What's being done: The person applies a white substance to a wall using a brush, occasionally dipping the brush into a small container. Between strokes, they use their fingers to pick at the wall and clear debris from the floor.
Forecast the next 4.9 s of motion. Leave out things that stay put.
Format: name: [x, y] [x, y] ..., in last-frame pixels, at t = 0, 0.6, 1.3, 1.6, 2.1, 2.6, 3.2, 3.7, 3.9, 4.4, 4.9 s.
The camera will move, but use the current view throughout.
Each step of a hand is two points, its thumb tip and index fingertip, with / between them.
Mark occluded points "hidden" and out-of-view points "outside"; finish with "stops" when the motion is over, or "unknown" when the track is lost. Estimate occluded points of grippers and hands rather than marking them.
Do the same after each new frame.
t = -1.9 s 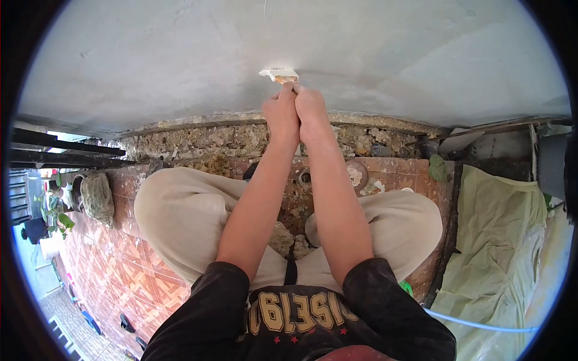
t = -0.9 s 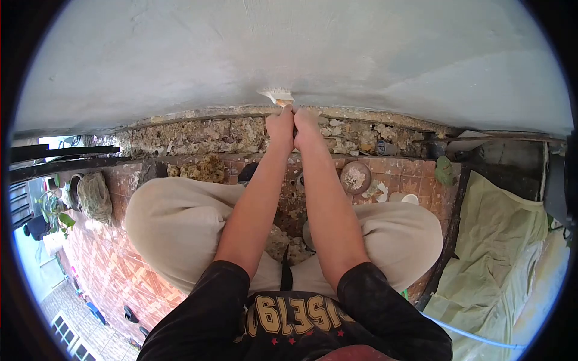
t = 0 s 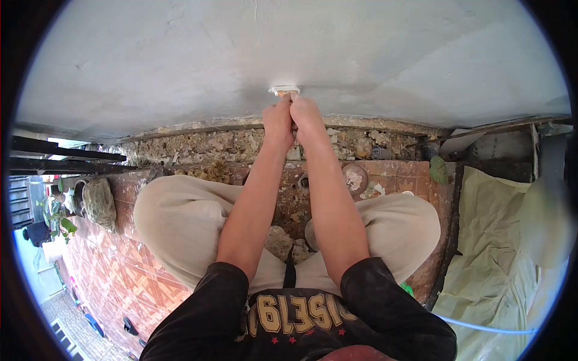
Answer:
paintbrush with wooden handle: [285, 94] [280, 125] [273, 109] [272, 102] [268, 102] [281, 142] [283, 122] [284, 113] [282, 111] [287, 96] [255, 126]
left hand: [289, 94]/[295, 104] [283, 124]/[288, 130] [274, 114]/[273, 119] [272, 101]/[274, 106] [271, 113]/[282, 118] [275, 146]/[284, 146] [288, 127]/[288, 130] [288, 119]/[288, 121] [286, 117]/[286, 120] [294, 99]/[294, 108] [265, 122]/[278, 115]
right hand: [294, 95]/[285, 104] [286, 125]/[285, 131] [273, 114]/[271, 117] [270, 103]/[268, 109] [276, 114]/[278, 123] [279, 144]/[275, 146] [286, 130]/[282, 129] [283, 121]/[285, 121] [280, 118]/[285, 118] [290, 104]/[293, 102] [272, 126]/[271, 120]

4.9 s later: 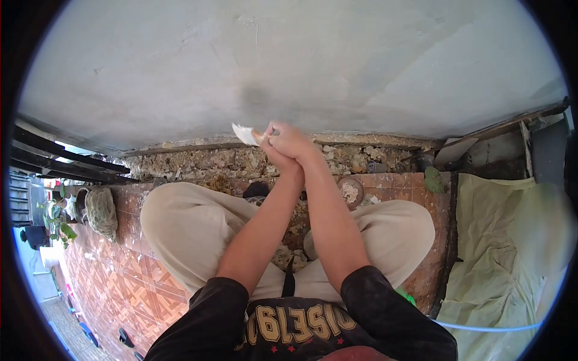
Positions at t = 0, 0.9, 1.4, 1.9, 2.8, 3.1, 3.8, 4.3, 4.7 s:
paintbrush with wooden handle: [256, 138] [262, 95] [280, 129] [298, 146] [282, 137] [291, 108] [289, 113] [277, 140] [260, 124]
left hand: [265, 134]/[276, 128] [268, 102]/[282, 98] [280, 133]/[293, 131] [275, 164]/[279, 168] [282, 178]/[276, 183] [288, 180]/[283, 187] [286, 177]/[282, 186] [279, 180]/[277, 190] [285, 182]/[281, 190]
right hand: [271, 138]/[270, 133] [277, 106]/[277, 102] [281, 130]/[287, 130] [295, 146]/[297, 149] [276, 139]/[282, 141] [291, 110]/[293, 108] [280, 114]/[284, 119] [274, 144]/[279, 141] [254, 134]/[255, 136]

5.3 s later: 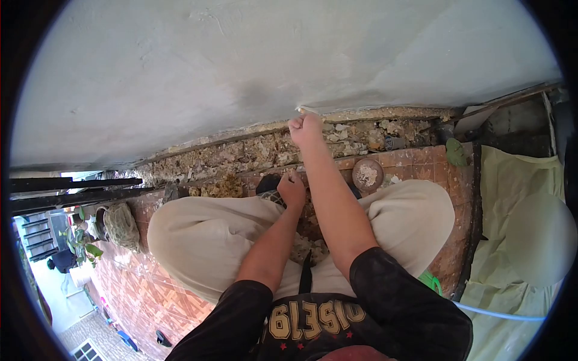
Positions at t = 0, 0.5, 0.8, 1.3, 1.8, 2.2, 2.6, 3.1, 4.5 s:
paintbrush with wooden handle: [306, 113] [241, 125] [279, 138] [237, 146] [252, 132] [295, 128] [281, 136] [248, 118] [292, 117]
left hand: [295, 172]/[292, 182] [304, 171]/[298, 180] [311, 171]/[306, 173] [311, 166]/[306, 164] [303, 169]/[298, 171] [304, 169]/[300, 171] [299, 172]/[295, 175] [297, 173]/[294, 175] [293, 172]/[296, 177]
right hand: [300, 114]/[303, 113] [239, 136]/[241, 139] [276, 145]/[277, 145] [249, 145]/[251, 154] [262, 137]/[261, 143] [291, 132]/[288, 138] [277, 138]/[275, 143] [252, 125]/[250, 131] [289, 120]/[290, 121]

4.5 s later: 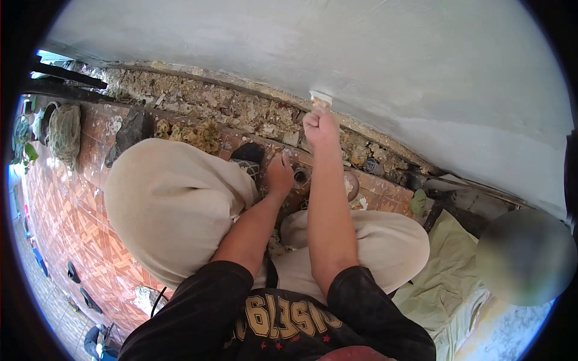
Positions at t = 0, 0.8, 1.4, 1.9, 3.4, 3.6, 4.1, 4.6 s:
paintbrush with wooden handle: [321, 104] [292, 90] [315, 91] [303, 119] [290, 129] [310, 101] [284, 104] [256, 91]
left hand: [285, 155]/[284, 160] [287, 158]/[286, 159] [290, 158]/[283, 161] [282, 156]/[281, 159] [284, 155]/[275, 152] [286, 157]/[284, 160] [280, 154]/[279, 160] [282, 158]/[279, 161]
right hand: [315, 105]/[316, 107] [288, 98]/[290, 99] [314, 96]/[316, 95] [298, 118]/[300, 119] [280, 129]/[278, 132] [309, 105]/[311, 109] [282, 105]/[284, 106] [251, 107]/[255, 108]

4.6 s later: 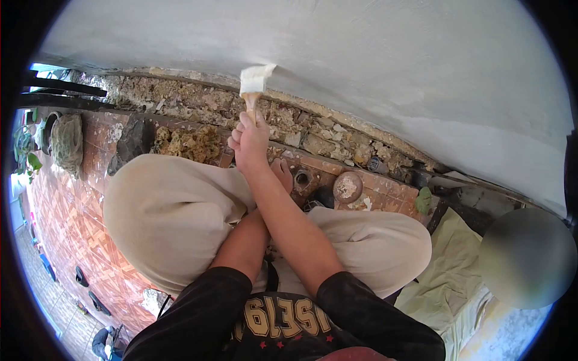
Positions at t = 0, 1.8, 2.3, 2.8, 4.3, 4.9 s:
paintbrush with wooden handle: [251, 97] [276, 73] [245, 161] [422, 240] [399, 246] [391, 247]
left hand: [282, 161]/[280, 164] [286, 162]/[284, 164] [291, 168]/[286, 163] [291, 167]/[284, 166] [288, 174]/[287, 174] unknown
right hand: [247, 113]/[251, 114] [267, 93]/[261, 101] [271, 174]/[280, 124] [426, 243]/[422, 243] [404, 253]/[401, 254] [394, 258]/[388, 256]

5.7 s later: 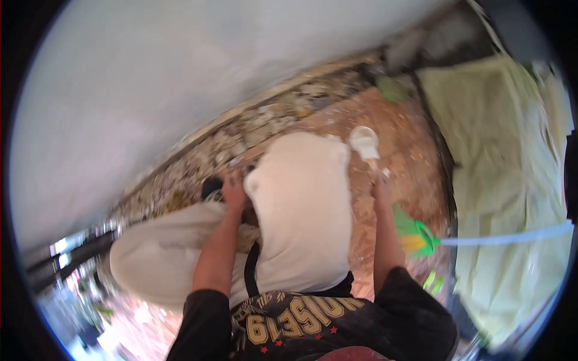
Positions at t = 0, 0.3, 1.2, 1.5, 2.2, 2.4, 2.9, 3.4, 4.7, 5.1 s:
paintbrush with wooden handle: [371, 161] [371, 161] [296, 108] [286, 102] [262, 112] [242, 120] [230, 124] [267, 79] [240, 24] [266, 67]
left hand: [236, 173]/[235, 177] [228, 170]/[227, 176] [164, 161]/[158, 152] [147, 189]/[143, 170] [148, 181]/[146, 155] [142, 206]/[146, 177] [128, 190]/[126, 173] [127, 197]/[125, 180] [133, 192]/[130, 175] [136, 190]/[133, 171]
right hand: [379, 172]/[371, 178] [372, 173]/[365, 178] [301, 123]/[300, 121] [289, 107]/[288, 109] [265, 113]/[264, 118] [247, 119]/[248, 124] [232, 131]/[232, 136] [269, 89]/[269, 92] [243, 36]/[238, 39] [267, 74]/[263, 76]

